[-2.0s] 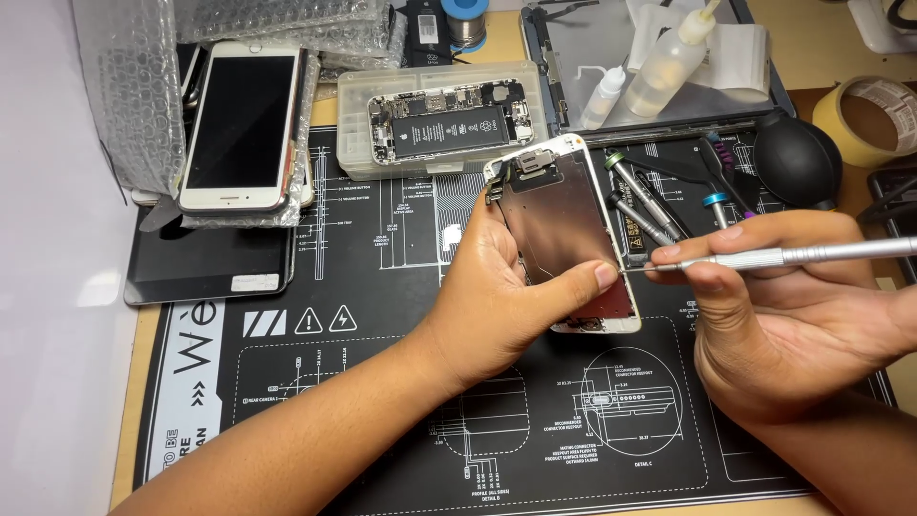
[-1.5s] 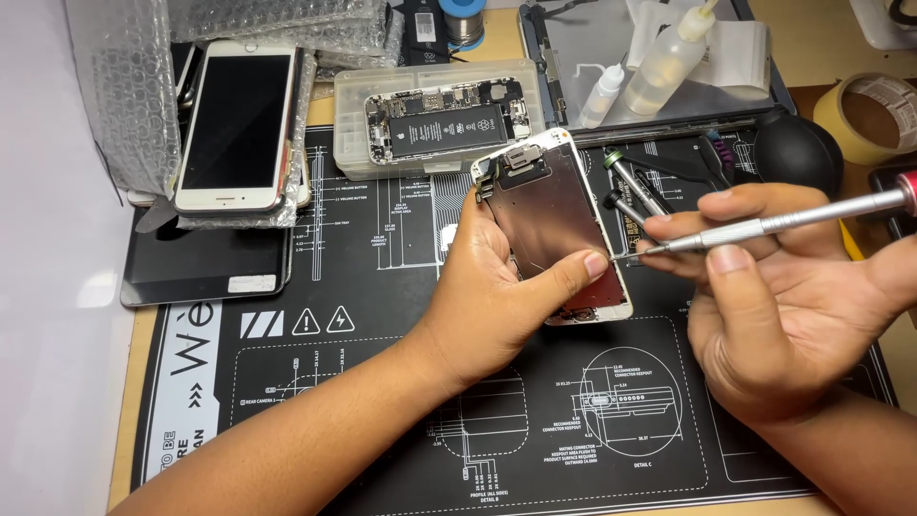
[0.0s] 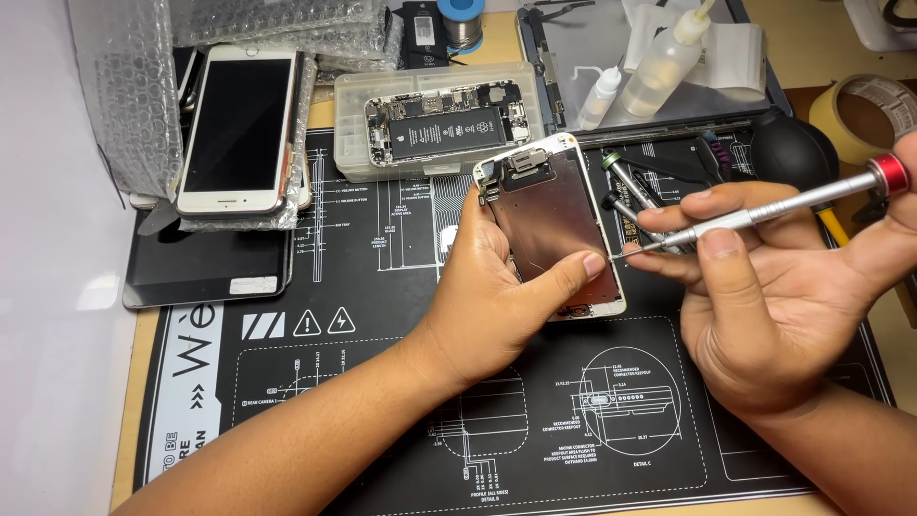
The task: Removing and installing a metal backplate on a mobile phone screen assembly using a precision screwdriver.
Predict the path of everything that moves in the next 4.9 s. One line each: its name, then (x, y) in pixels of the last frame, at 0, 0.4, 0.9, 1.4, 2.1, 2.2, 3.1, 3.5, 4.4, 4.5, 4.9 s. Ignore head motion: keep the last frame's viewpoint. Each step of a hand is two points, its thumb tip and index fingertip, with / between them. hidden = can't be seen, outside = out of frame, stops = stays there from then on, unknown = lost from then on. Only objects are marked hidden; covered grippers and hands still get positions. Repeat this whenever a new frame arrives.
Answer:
white phone screen assembly with metal backplate: (552, 226) (540, 220) (462, 167) (467, 171) (467, 171) (467, 170) (502, 196) (561, 262) (572, 264) stops
silver precision screwdriver with red cap: (765, 214) (764, 215) (638, 229) (626, 250) (610, 330) (604, 338) (708, 285) (783, 252) (786, 246) (790, 237) (786, 233)
left hand: (593, 257)/(543, 199) (582, 248)/(531, 179) (504, 181)/(440, 136) (511, 185)/(445, 133) (511, 185)/(449, 138) (512, 184)/(449, 137) (526, 193)/(500, 158) (593, 262)/(574, 207) (601, 256)/(597, 226) (603, 262)/(591, 220) (604, 260)/(583, 214)
right hand: (717, 226)/(895, 161) (730, 226)/(895, 168) (605, 258)/(616, 199) (597, 273)/(587, 256) (580, 322)/(568, 308) (577, 325)/(565, 308) (629, 268)/(657, 265) (712, 238)/(757, 252) (714, 238)/(884, 228) (719, 232)/(901, 197) (736, 235)/(901, 196)

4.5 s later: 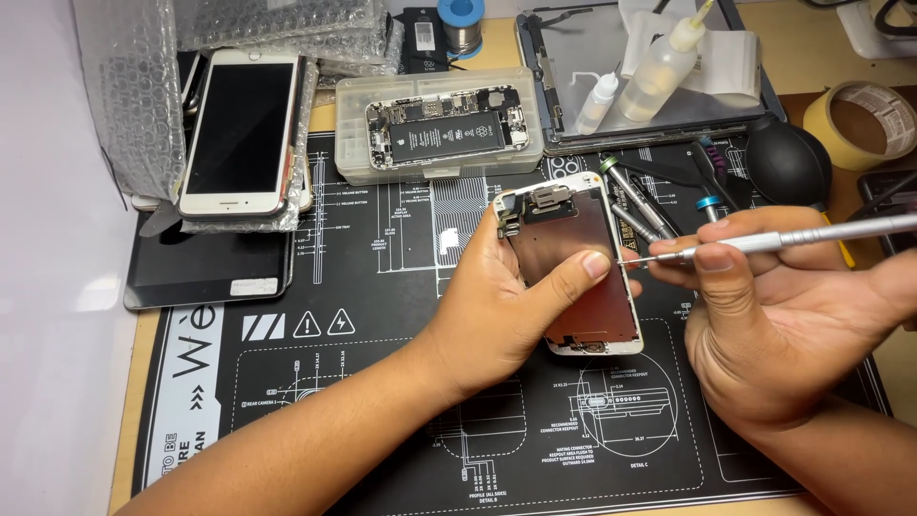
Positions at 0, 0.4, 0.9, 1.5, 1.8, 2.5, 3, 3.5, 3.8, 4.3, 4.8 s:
white phone screen assembly with metal backplate: (570, 264) (569, 265) (568, 262) (563, 256) (563, 256) (467, 180) (451, 176) (454, 178) (459, 182) stops
silver precision screwdriver with red cap: (781, 239) (778, 235) (767, 226) (762, 217) (765, 215) (727, 199) (615, 252) (592, 312) (584, 355) (585, 368) (596, 362)
left hand: (599, 263)/(587, 222) (600, 262)/(580, 217) (599, 259)/(578, 212) (592, 251)/(570, 205) (593, 252)/(571, 206) (483, 162)/(461, 140) (464, 156)/(440, 135) (468, 155)/(439, 137) (479, 161)/(445, 142) (482, 165)/(445, 136) (486, 165)/(454, 134)
right hand: (712, 235)/(887, 201) (729, 238)/(888, 200) (743, 251)/(894, 176) (734, 232)/(893, 156) (722, 228)/(891, 151) (676, 209)/(869, 129) (578, 276)/(588, 248) (558, 309)/(551, 297) (555, 333)/(547, 309) (560, 344)/(549, 314) (566, 347)/(558, 317)

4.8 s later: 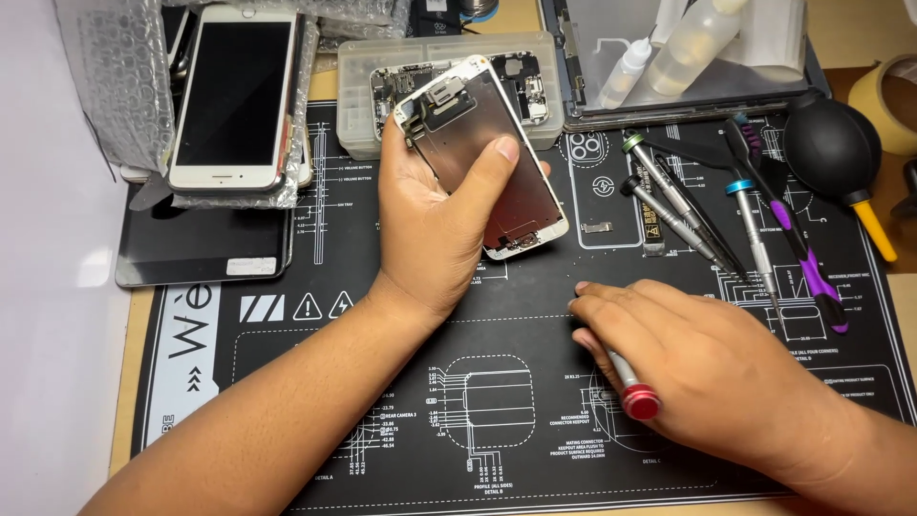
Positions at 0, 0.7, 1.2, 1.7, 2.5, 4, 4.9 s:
white phone screen assembly with metal backplate: (481, 158) (539, 231) (495, 352) (455, 336) (451, 333) stops
silver precision screwdriver with red cap: (616, 358) (802, 248) (788, 303) (643, 335) (613, 338) (597, 368) (599, 343)
left hand: (505, 140)/(470, 103) (574, 221)/(548, 162) (518, 373)/(558, 343) (487, 351)/(507, 346) (479, 337)/(512, 338) (482, 339)/(505, 337) (482, 339)/(501, 334)
right hand: (584, 341)/(576, 308) (749, 223)/(749, 209) (696, 306)/(676, 273) (668, 345)/(608, 326) (572, 354)/(666, 320) (560, 386)/(563, 323) (558, 359)/(636, 336)

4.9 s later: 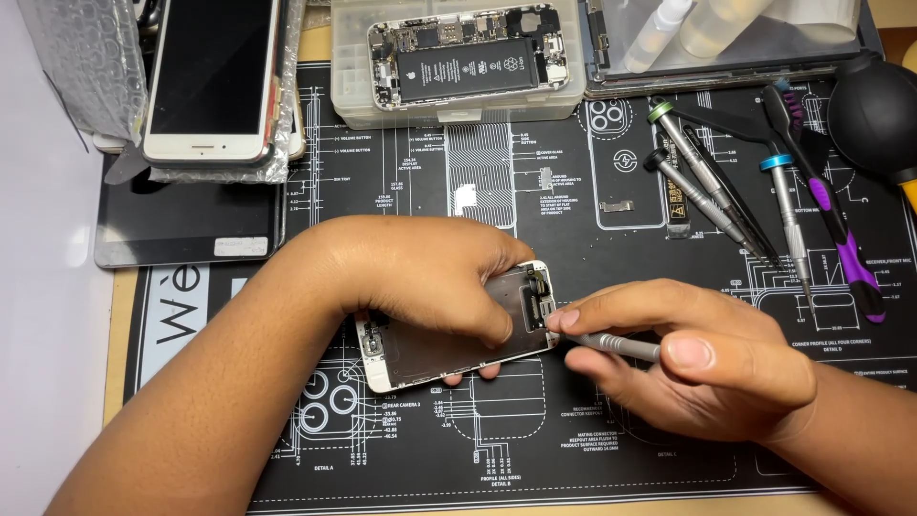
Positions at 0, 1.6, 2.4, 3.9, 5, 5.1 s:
silver precision screwdriver with red cap: (630, 348) (679, 342) (646, 335) (644, 351) (659, 318) (676, 308)
right hand: (579, 360)/(682, 347) (621, 342)/(766, 323) (604, 349)/(733, 316) (601, 356)/(703, 354) (622, 336)/(767, 290) (633, 325)/(789, 291)

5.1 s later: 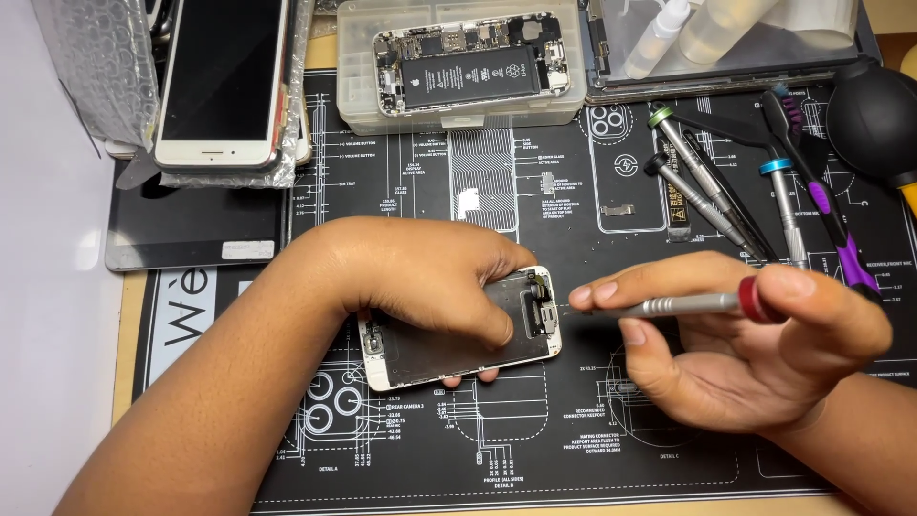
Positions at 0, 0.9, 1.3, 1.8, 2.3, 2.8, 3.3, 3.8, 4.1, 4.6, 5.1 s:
silver precision screwdriver with red cap: (673, 305) (666, 189) (662, 196) (644, 238) (649, 240) (668, 230) (722, 337) (637, 307) (632, 304) (627, 308) (623, 330)
right hand: (632, 323)/(781, 287) (627, 207)/(640, 174) (621, 215)/(631, 183) (600, 231)/(602, 222) (606, 241)/(592, 221) (622, 234)/(596, 218) (633, 313)/(666, 274) (592, 330)/(682, 284) (588, 329)/(636, 281) (571, 323)/(677, 277) (577, 349)/(679, 336)

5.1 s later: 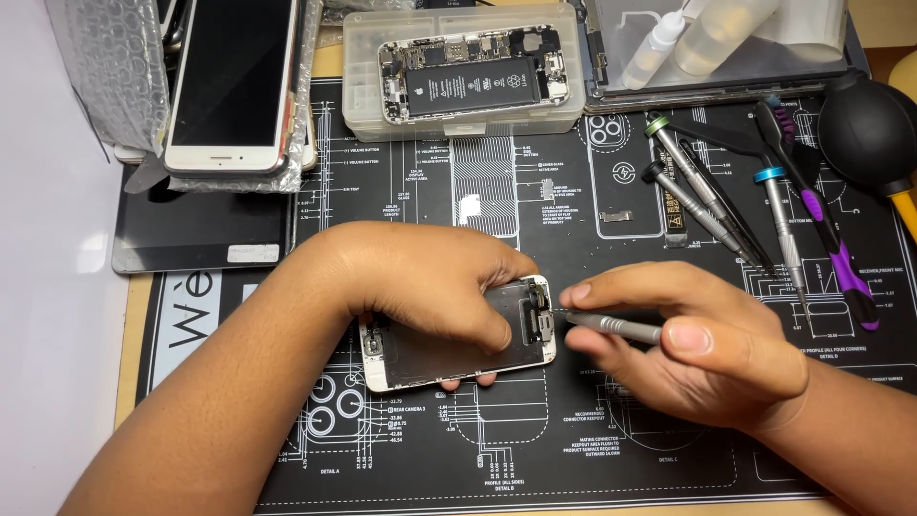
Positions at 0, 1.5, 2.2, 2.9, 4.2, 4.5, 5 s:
silver precision screwdriver with red cap: (623, 328) (630, 300) (681, 199) (642, 223) (729, 220) (781, 206) (762, 215)
right hand: (579, 347)/(678, 332) (592, 322)/(710, 285) (629, 220)/(657, 166) (597, 232)/(597, 211) (697, 204)/(685, 179) (790, 235)/(785, 195) (780, 241)/(775, 224)

